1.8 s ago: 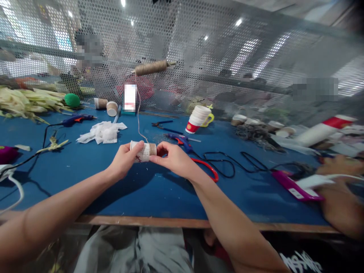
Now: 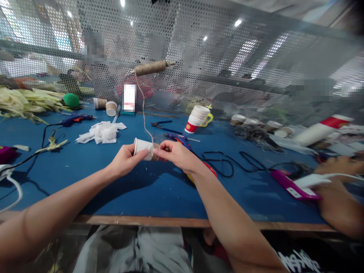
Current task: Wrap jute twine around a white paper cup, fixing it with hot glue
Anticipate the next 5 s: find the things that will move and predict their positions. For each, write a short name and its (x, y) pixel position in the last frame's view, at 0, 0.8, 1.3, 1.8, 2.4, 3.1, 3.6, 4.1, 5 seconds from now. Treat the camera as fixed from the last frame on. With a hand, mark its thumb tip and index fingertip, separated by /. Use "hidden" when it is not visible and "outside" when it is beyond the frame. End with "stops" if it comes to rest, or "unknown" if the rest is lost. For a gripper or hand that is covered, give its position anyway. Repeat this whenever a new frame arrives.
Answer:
white paper cup with twine wrapping: (146, 150) (148, 153) (150, 157) (156, 166) (153, 173) (157, 183) (151, 163) (149, 159) (144, 156)
blue hot glue gun: (181, 140) (181, 140) (181, 140) (181, 140) (181, 140) (181, 140) (181, 139) (181, 139) (176, 149)
jute twine strand: (143, 114) (142, 112) (145, 113) (148, 113) (144, 114) (155, 114) (146, 117) (144, 116) (143, 115)
left hand: (151, 152)/(152, 152) (150, 150)/(152, 151) (155, 157)/(154, 158) (158, 160)/(156, 168) (160, 163)/(155, 170) (163, 173)/(158, 180) (154, 152)/(150, 162) (152, 153)/(149, 162) (145, 146)/(144, 153)
right hand: (152, 151)/(159, 154) (168, 132)/(170, 143) (162, 136)/(158, 144) (153, 143)/(147, 144) (148, 127)/(148, 133) (157, 157)/(150, 160) (166, 140)/(165, 138) (178, 145)/(179, 145) (171, 158)/(182, 165)

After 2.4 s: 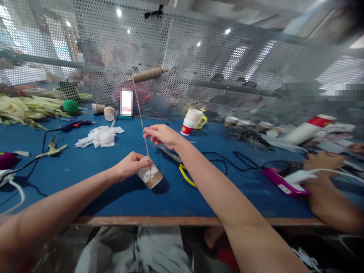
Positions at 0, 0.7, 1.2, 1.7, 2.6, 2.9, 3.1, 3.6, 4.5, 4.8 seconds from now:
white paper cup with twine wrapping: (150, 174) (154, 183) (148, 164) (146, 161) (142, 158) stops
blue hot glue gun: (176, 141) (176, 141) (177, 141) (177, 141) (171, 150) (171, 152) (170, 153) (170, 154) (172, 151) (172, 149)
jute twine strand: (141, 118) (151, 118) (142, 121) (141, 120) stops
left hand: (156, 164)/(153, 171) (159, 173)/(155, 180) (150, 154)/(148, 164) (149, 155)/(146, 164) (142, 148)/(142, 156) (143, 147)/(143, 155) (143, 147)/(142, 156) (143, 147)/(142, 155) (144, 150)/(142, 159) (144, 151)/(143, 160)
right hand: (144, 131)/(145, 136) (154, 159)/(148, 162) (162, 142)/(161, 141) (174, 147)/(176, 147) (167, 160)/(177, 165) (168, 160)/(174, 164) (168, 161)/(175, 165) (169, 162)/(176, 166) (170, 159)/(179, 165) (170, 159)/(180, 163)

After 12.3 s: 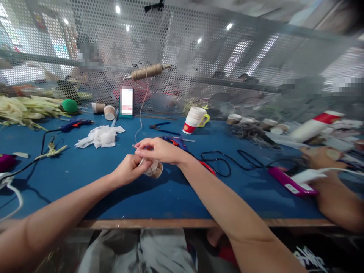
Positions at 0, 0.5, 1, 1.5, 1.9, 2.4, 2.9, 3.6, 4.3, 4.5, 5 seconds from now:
white paper cup with twine wrapping: (152, 168) (152, 165) (153, 165) (153, 165) (153, 165) (153, 164) (147, 156) (145, 156) (151, 160) (154, 164) (157, 176)
jute twine strand: (140, 116) (145, 119) (145, 120) (146, 119) (145, 119) (145, 118) (143, 117) (141, 115) (141, 118) (143, 121) (144, 123)
left hand: (153, 162)/(141, 173) (152, 155)/(152, 166) (153, 157)/(152, 168) (154, 159)/(151, 171) (152, 161)/(149, 173) (150, 161)/(148, 172) (146, 149)/(148, 158) (143, 140)/(151, 150) (154, 160)/(156, 163) (155, 169)/(154, 176) (159, 174)/(151, 186)
right hand: (136, 154)/(137, 156) (159, 141)/(159, 143) (160, 142)/(160, 145) (158, 144)/(157, 148) (156, 147)/(156, 152) (154, 150)/(156, 154) (160, 142)/(158, 148) (153, 165)/(153, 146) (158, 150)/(155, 151) (156, 150)/(152, 153) (150, 159)/(146, 158)

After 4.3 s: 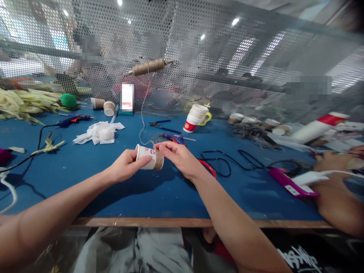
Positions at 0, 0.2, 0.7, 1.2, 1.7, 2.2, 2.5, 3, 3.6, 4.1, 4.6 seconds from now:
white paper cup with twine wrapping: (150, 158) (153, 162) (156, 175) (149, 171) (146, 161) (143, 156) stops
blue hot glue gun: (177, 139) (177, 139) (177, 139) (177, 139) (176, 137) (180, 147) (175, 153) (175, 156) stops
left hand: (153, 158)/(155, 161) (154, 167)/(153, 174) (158, 172)/(149, 184) (154, 160)/(152, 171) (147, 153)/(146, 164) (143, 147)/(141, 158) stops
right hand: (158, 147)/(154, 149) (155, 148)/(151, 151) (149, 156)/(145, 156) (172, 131)/(170, 135) (178, 143)/(178, 143) (170, 156)/(172, 159) (169, 162)/(175, 168) (169, 163)/(176, 169) (170, 164)/(178, 169) (170, 162)/(173, 168) (170, 163)/(176, 168)

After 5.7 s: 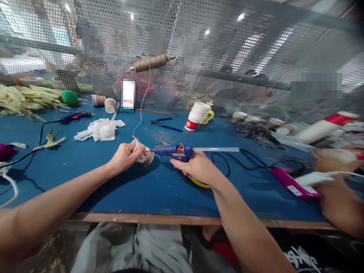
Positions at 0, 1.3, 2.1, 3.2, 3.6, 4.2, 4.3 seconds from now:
blue hot glue gun: (179, 152) (180, 152) (178, 153) (175, 154) (180, 150) (183, 139) (185, 133)
right hand: (172, 161)/(178, 167) (172, 161)/(180, 168) (171, 162)/(179, 170) (171, 164)/(179, 171) (172, 160)/(179, 168) (174, 149)/(177, 151) (178, 140)/(181, 142)

